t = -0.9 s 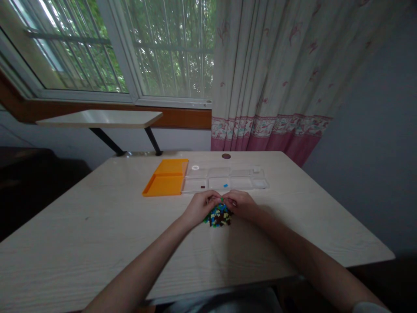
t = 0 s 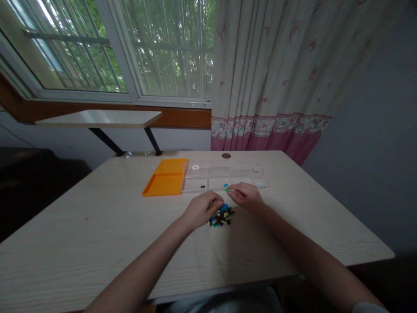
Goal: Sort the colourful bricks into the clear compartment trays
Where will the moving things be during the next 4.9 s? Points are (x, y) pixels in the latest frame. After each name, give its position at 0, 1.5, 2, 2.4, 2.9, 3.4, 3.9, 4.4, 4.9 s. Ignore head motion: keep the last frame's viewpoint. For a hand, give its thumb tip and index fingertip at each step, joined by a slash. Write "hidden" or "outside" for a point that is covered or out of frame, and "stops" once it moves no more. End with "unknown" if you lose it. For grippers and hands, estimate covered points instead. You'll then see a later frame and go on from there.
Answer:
small green brick: (227, 190) (241, 184) stops
small white brick: hidden (221, 199) (219, 197) (206, 181) (204, 180) (172, 180) (173, 186) stops
left hand: (221, 203)/(223, 205) (218, 201)/(222, 199) (216, 198)/(218, 197) (204, 185)/(204, 183) (199, 181)/(200, 180) (175, 182)/(174, 181) (212, 204)/(216, 205) (213, 202)/(215, 204) (212, 198)/(214, 197)
right hand: (229, 194)/(227, 191) (223, 202)/(223, 200) (223, 203)/(221, 200) (218, 207)/(212, 205) (218, 205)/(212, 204) (219, 205)/(213, 204) (222, 201)/(217, 202) (221, 203)/(218, 204) (223, 198)/(221, 198)

